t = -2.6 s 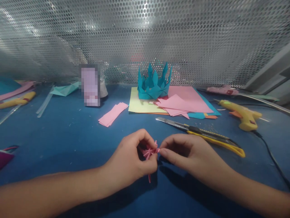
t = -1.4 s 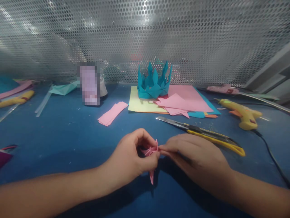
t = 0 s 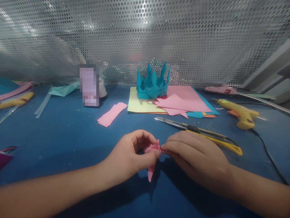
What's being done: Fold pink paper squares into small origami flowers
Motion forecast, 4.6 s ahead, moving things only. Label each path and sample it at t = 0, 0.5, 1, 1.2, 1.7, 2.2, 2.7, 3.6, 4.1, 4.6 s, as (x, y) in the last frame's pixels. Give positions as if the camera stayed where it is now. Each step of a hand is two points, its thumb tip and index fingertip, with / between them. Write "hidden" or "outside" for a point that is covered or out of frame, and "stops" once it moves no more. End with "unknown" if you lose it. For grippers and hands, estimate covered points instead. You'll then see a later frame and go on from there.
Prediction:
small pink origami flower: (153, 151) (156, 154) (153, 147) (153, 147) (153, 147) (155, 154) (154, 147) (155, 155) (151, 142) (142, 110)
left hand: (162, 151)/(155, 147) (168, 156)/(160, 150) (161, 147)/(156, 142) (160, 147)/(155, 142) (159, 149)/(154, 143) (163, 157)/(159, 150) (163, 145)/(155, 142) (166, 159)/(160, 151) (147, 146)/(156, 139) (136, 111)/(147, 117)
right hand: (169, 148)/(161, 151) (173, 152)/(162, 157) (165, 140)/(161, 144) (162, 143)/(160, 148) (162, 145)/(160, 150) (169, 149)/(165, 157) (166, 146)/(164, 148) (176, 158)/(165, 165) (164, 161)/(172, 145) (171, 171)/(171, 164)

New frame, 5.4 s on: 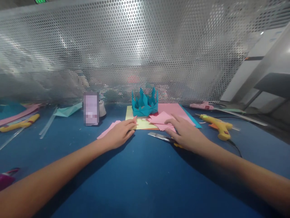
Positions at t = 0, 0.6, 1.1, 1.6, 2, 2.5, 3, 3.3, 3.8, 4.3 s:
pink paper square: (162, 118) (162, 119) (159, 118) (148, 155) (144, 157) (143, 161) (146, 162) (148, 163) (148, 163) (152, 162)
left hand: (135, 131)/(140, 127) (134, 145)/(140, 143) (136, 139)/(139, 138) (139, 145)/(137, 136) (137, 145)/(138, 148) (136, 157)/(140, 139) (142, 157)/(145, 142) (145, 161)/(149, 148) (143, 155)/(139, 154) (145, 158)/(141, 156)
right hand: (167, 127)/(165, 123) (171, 123)/(167, 127) (170, 120)/(168, 117) (161, 149)/(151, 154) (159, 152)/(152, 162) (155, 155)/(144, 156) (150, 152)/(151, 154) (149, 154)/(152, 158) (148, 150)/(153, 143) (141, 160)/(141, 162)

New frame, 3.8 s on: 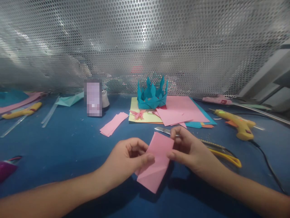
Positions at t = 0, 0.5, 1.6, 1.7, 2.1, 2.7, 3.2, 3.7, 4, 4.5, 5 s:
pink paper square: (156, 162) (161, 160) (158, 168) (158, 168) (158, 170) (159, 173) (158, 171) (155, 166) (153, 159) (155, 155) (154, 150)
left hand: (157, 157)/(150, 155) (160, 162)/(153, 158) (154, 159)/(149, 159) (154, 159)/(153, 159) (156, 160)/(160, 154) (156, 165)/(160, 156) (155, 165)/(160, 154) (152, 159)/(156, 151) (151, 154)/(153, 144) (150, 154)/(152, 140) (152, 158)/(152, 136)
right hand: (164, 152)/(169, 143) (155, 164)/(153, 165) (158, 150)/(162, 158) (159, 147)/(165, 157) (159, 149)/(169, 161) (160, 148)/(171, 164) (159, 151)/(166, 161) (157, 154)/(159, 150) (156, 154)/(168, 166) (157, 154)/(170, 173) (155, 159)/(167, 174)

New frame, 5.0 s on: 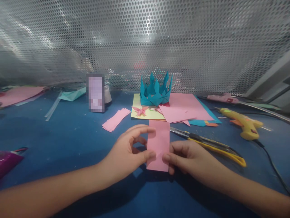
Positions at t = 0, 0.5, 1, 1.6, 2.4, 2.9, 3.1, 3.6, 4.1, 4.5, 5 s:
pink paper square: (158, 146) (158, 146) (156, 143) (157, 145) (161, 163) (158, 144) (159, 147) (165, 142) (164, 138) (159, 138) (157, 142)
left hand: (156, 154)/(155, 132) (155, 155)/(156, 132) (154, 151)/(154, 130) (158, 163)/(156, 131) (147, 181)/(170, 150) (162, 163)/(153, 132) (158, 164)/(153, 134) (153, 152)/(147, 133) (143, 144)/(141, 129) (149, 141)/(145, 132) (145, 145)/(150, 134)
right hand: (158, 155)/(170, 170) (160, 155)/(171, 171) (159, 159)/(176, 175) (160, 159)/(169, 170) (172, 138)/(173, 135) (166, 151)/(173, 126) (164, 159)/(167, 127) (167, 150)/(173, 128) (170, 148)/(176, 128) (170, 146)/(170, 128) (171, 144)/(162, 132)

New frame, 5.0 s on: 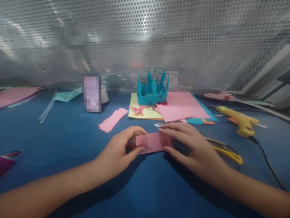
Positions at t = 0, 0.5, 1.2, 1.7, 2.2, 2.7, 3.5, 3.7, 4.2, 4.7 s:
pink paper square: (154, 142) (154, 149) (147, 153) (145, 151) (148, 148) stops
left hand: (142, 146)/(147, 135) (139, 149)/(144, 152) (135, 144)/(139, 146) (140, 165)/(137, 152) (144, 168)/(143, 166) (139, 151)/(143, 154) (137, 155)/(140, 160) (136, 155)/(139, 160) (137, 153)/(138, 160) (138, 154)/(137, 160)
right hand: (168, 144)/(159, 132) (170, 147)/(166, 153) (165, 163)/(159, 167) (162, 161)/(156, 163) (164, 159)/(159, 165) (163, 151)/(157, 155) (164, 151)/(155, 154) (163, 152)/(156, 155) (162, 153)/(158, 158) (162, 153)/(157, 158)

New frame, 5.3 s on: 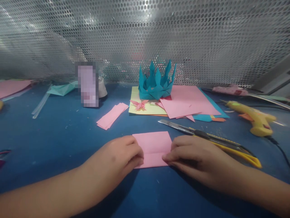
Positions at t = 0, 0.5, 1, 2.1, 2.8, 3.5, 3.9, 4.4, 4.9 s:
pink paper square: (154, 150) (154, 149) (154, 148) (155, 151) (157, 151) (157, 155) (155, 155) stops
left hand: (140, 158)/(140, 164) (140, 158)/(141, 164) (145, 176)/(160, 168) (134, 181)/(137, 185) (140, 166)/(144, 169) (145, 159)/(142, 162) (145, 160)/(144, 165) (144, 160)/(143, 166) (146, 163)/(145, 166)
right hand: (171, 158)/(164, 163) (171, 158)/(165, 164) (178, 172)/(170, 174) (187, 169)/(189, 179) (172, 144)/(163, 126) (170, 150)/(154, 143) (170, 160)/(159, 156) (169, 159)/(158, 154) (170, 161)/(160, 158)

